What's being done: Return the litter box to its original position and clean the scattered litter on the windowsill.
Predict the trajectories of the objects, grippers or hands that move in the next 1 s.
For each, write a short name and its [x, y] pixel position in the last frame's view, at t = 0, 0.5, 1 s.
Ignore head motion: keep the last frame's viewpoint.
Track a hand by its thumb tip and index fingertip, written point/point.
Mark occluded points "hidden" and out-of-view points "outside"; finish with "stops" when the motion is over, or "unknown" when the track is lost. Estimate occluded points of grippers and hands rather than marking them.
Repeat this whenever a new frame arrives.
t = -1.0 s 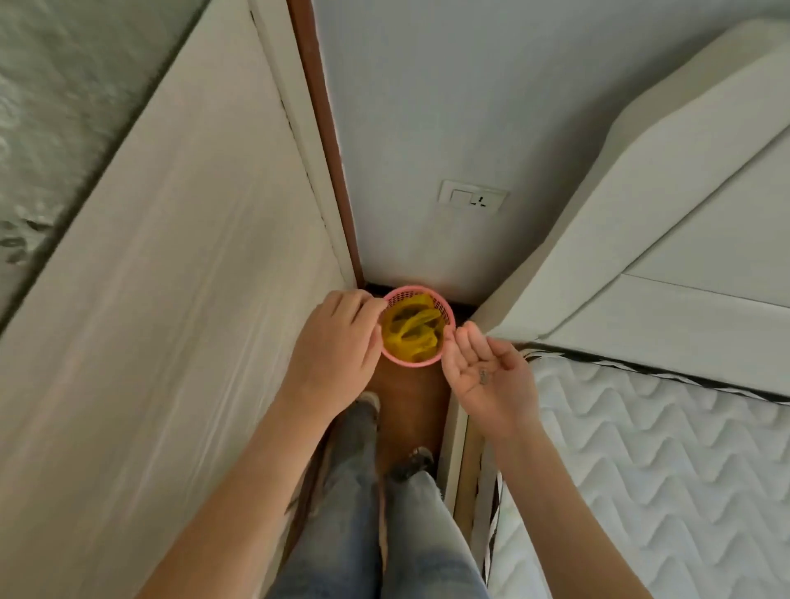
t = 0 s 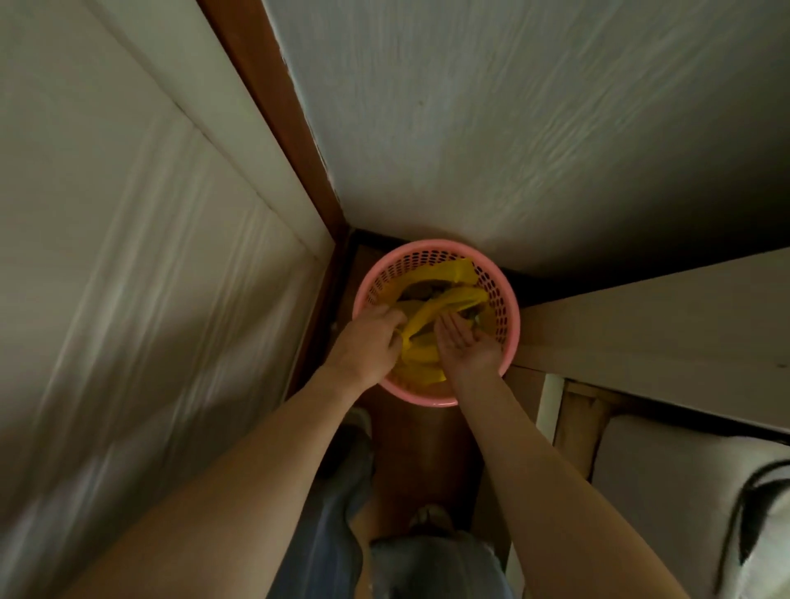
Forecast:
left hand: [405, 332]/[413, 322] [454, 333]/[462, 314] [449, 334]/[445, 320]

